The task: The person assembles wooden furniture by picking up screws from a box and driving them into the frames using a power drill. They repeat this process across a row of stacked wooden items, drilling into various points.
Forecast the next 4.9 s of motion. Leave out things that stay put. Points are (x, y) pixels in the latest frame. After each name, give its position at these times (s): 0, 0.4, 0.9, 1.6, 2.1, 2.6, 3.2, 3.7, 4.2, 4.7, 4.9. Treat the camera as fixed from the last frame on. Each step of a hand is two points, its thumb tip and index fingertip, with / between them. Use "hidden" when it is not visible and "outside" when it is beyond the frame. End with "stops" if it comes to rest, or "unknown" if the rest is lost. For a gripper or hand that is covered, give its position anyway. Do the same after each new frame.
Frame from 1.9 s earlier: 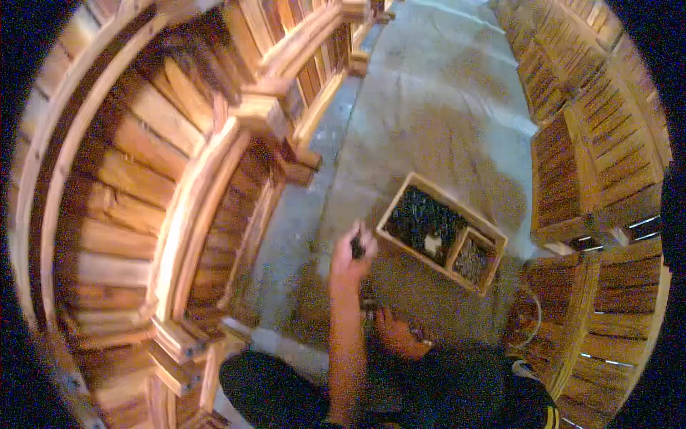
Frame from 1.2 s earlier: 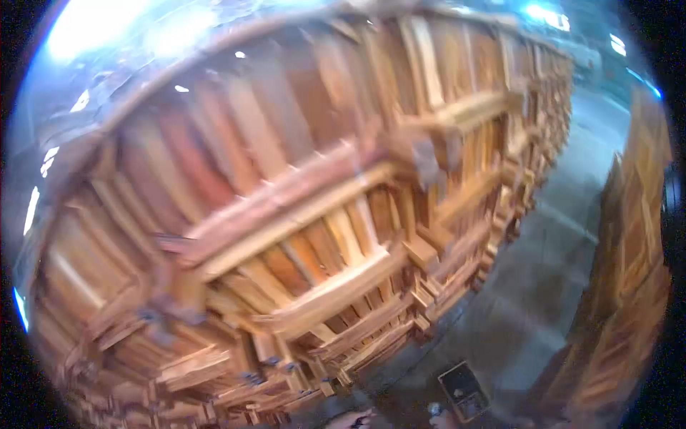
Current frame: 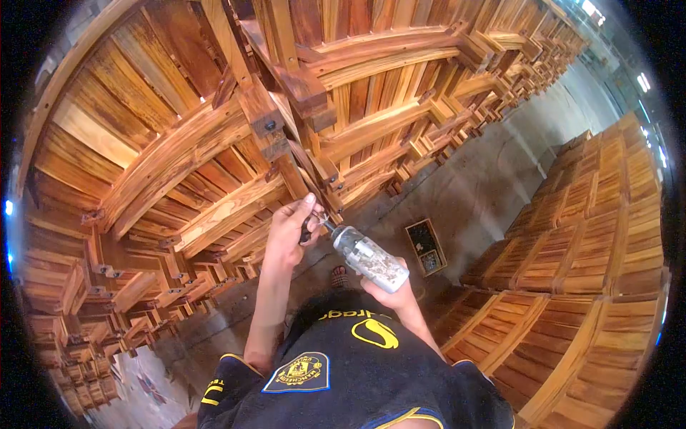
silver power drill: (369, 258) (385, 238) (393, 209) (407, 206) (410, 205) (400, 210) (392, 204) (391, 199) (379, 203) (368, 194) (368, 192)
handful of black plastic feet and screws: (307, 230) (333, 205) (339, 185) (336, 172) (337, 170) (330, 171) (325, 171) (328, 164) (328, 171) (321, 168) (323, 166)
black plastic foot with screw: hidden hidden hidden hidden hidden (325, 161) (321, 166) (325, 160) (303, 160) (279, 132) (282, 130)
left hand: (310, 194)/(318, 209) (338, 171)/(346, 185) (341, 153)/(352, 155) (341, 151)/(349, 153) (345, 146)/(352, 149) (330, 138)/(345, 147) (330, 136)/(337, 148) (333, 127)/(340, 139) (333, 133)/(341, 145) (328, 135)/(336, 129) (330, 132)/(336, 123)
right hand: (365, 283)/(360, 258) (374, 260)/(371, 246) (379, 231)/(378, 214) (395, 224)/(392, 214) (400, 223)/(397, 213) (393, 229)/(391, 216) (386, 223)/(387, 206) (386, 223)/(387, 196) (378, 219)/(382, 196) (368, 214)/(377, 202) (367, 209)/(377, 197)

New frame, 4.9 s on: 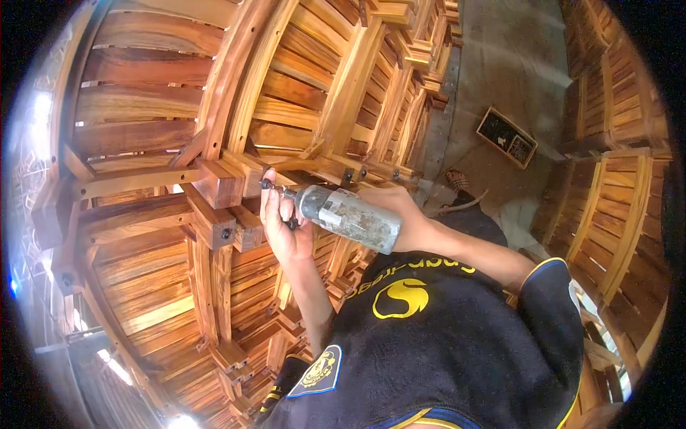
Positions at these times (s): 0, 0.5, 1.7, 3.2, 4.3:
silver power drill: (347, 218) (344, 224) (341, 223) (341, 216) (406, 208)
handful of black plastic feet and screws: (293, 222) (312, 226) (283, 183) (282, 182) (335, 226)
left hand: (269, 190)/(270, 172) (281, 201)/(278, 185) (251, 169)/(245, 159) (253, 171)/(247, 161) (322, 208)/(332, 196)
right hand: (358, 237)/(360, 215) (356, 243)/(354, 220) (350, 247)/(332, 220) (349, 241)/(332, 218) (407, 238)/(394, 224)

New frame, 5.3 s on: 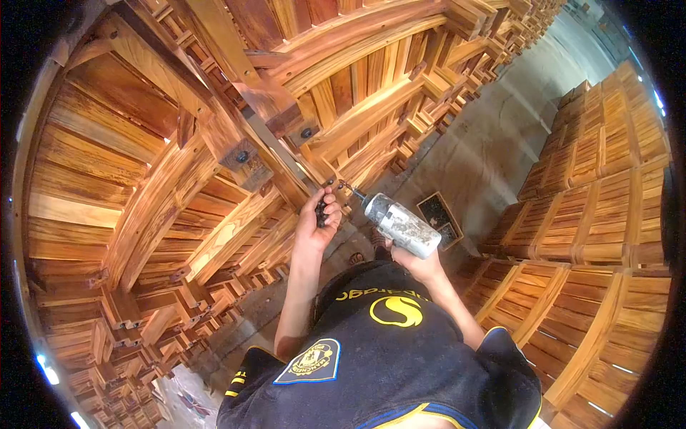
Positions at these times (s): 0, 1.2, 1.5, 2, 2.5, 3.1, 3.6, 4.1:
silver power drill: (401, 224) (398, 226) (391, 237) (386, 241) (398, 234) (391, 239) (392, 240) (413, 242)
handful of black plastic feet and screws: (320, 212) (324, 206) (325, 216) (328, 221) (330, 214) (323, 217) (331, 219) (343, 234)
left hand: (322, 191)/(327, 190) (324, 176)/(334, 187) (327, 185)/(336, 195) (328, 185)/(341, 187) (330, 186)/(344, 185) (323, 183)/(337, 189) (325, 184)/(340, 186) (347, 190)/(366, 186)
right hand: (394, 250)/(389, 234) (397, 249)/(390, 236) (393, 259)/(389, 242) (387, 264)/(388, 238) (390, 259)/(389, 240) (387, 263)/(385, 246) (388, 263)/(386, 242) (398, 262)/(397, 250)

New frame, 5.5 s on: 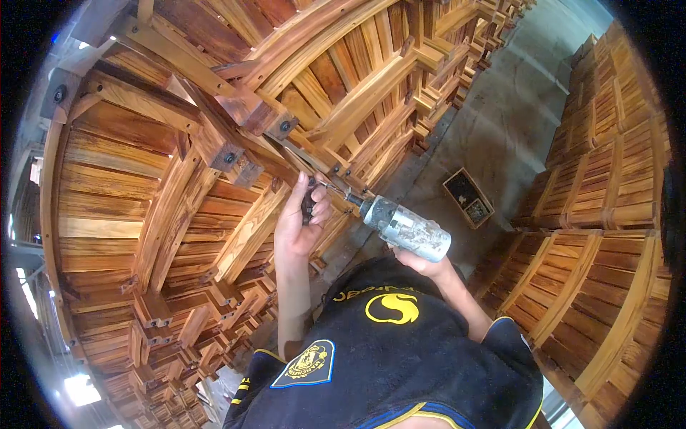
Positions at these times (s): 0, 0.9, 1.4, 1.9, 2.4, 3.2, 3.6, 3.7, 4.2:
silver power drill: (405, 228) (389, 210) (376, 189) (354, 181) (346, 177) (344, 183) stops
handful of black plastic feet and screws: (307, 207) (301, 198) (273, 182) (272, 171) stops
black plastic foot with screw: (312, 181) (305, 164) (276, 145) (274, 132) (269, 125) stops
left hand: (299, 174)/(319, 178) (288, 159)/(311, 156) (258, 139)/(278, 135) (255, 130)/(279, 119) stops
right hand: (398, 253)/(393, 240) (388, 234)/(384, 213) (376, 213)/(368, 197) (356, 205)/(345, 173) (348, 199)/(338, 168) (341, 203)/(337, 173) stops

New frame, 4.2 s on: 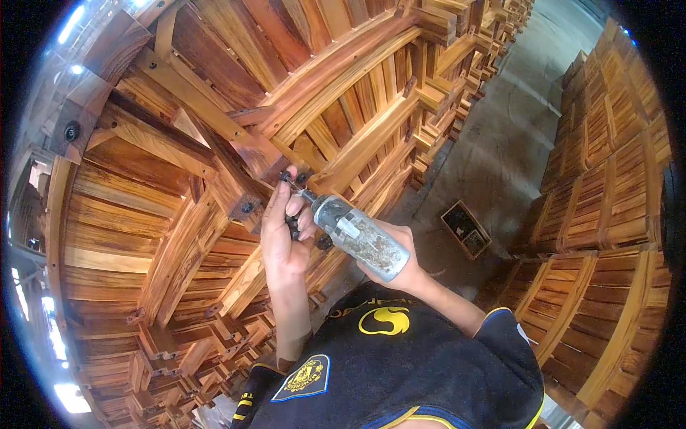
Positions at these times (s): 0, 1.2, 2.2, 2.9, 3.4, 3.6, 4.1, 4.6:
silver power drill: (360, 237) (359, 238) (356, 239) (354, 235) (351, 234) (351, 232) (351, 233) (376, 250)
handful of black plastic feet and screws: (293, 226) (206, 148) (216, 153) (218, 153) (219, 152) (220, 152) (220, 154) (234, 235)
left hand: (280, 184)/(293, 171) (199, 116)/(187, 105) (202, 123)/(184, 108) (203, 124)/(183, 109) (203, 125)/(185, 109) (204, 124)/(184, 106) (204, 124)/(184, 109) (222, 183)/(227, 151)
right hand: (355, 255)/(353, 228) (353, 257)/(349, 235) (350, 260)/(345, 232) (349, 255)/(342, 231) (343, 255)/(339, 230) (346, 253)/(340, 227) (346, 252)/(338, 225) (375, 268)/(372, 244)

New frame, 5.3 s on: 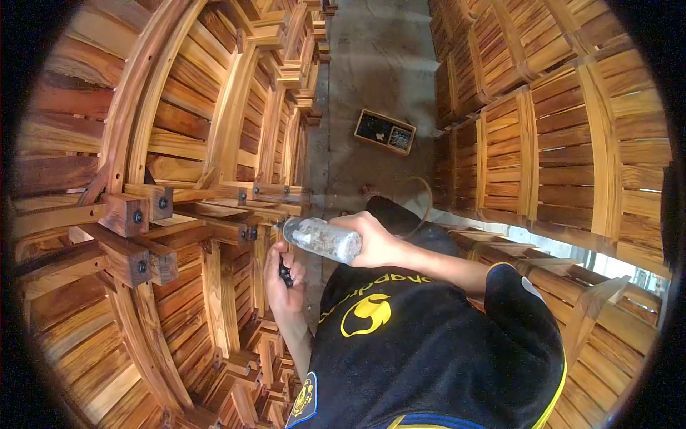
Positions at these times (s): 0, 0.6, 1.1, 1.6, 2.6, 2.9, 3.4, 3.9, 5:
silver power drill: (320, 239) (347, 204) (360, 189) (361, 185) (389, 168) (390, 169) (381, 176) (363, 191) (353, 200)
handful of black plastic feet and screws: (285, 275) (291, 239) (308, 221) (314, 215) (333, 180) (322, 174) (301, 183) (285, 208) (274, 262)
left hand: (272, 252)/(282, 245) (278, 222)/(280, 204) (292, 204)/(302, 193) (305, 195)/(310, 191) (332, 154)/(341, 160) (312, 148)/(322, 157) (285, 155)/(295, 156) (261, 171)/(275, 180) (238, 228)/(253, 217)
right hand: (341, 255)/(328, 234) (363, 228)/(346, 202) (376, 217)/(359, 191) (379, 211)/(366, 194) (397, 197)/(393, 185) (398, 200)/(392, 187) (394, 208)/(379, 191) (382, 225)/(361, 203) (362, 239)/(340, 218)

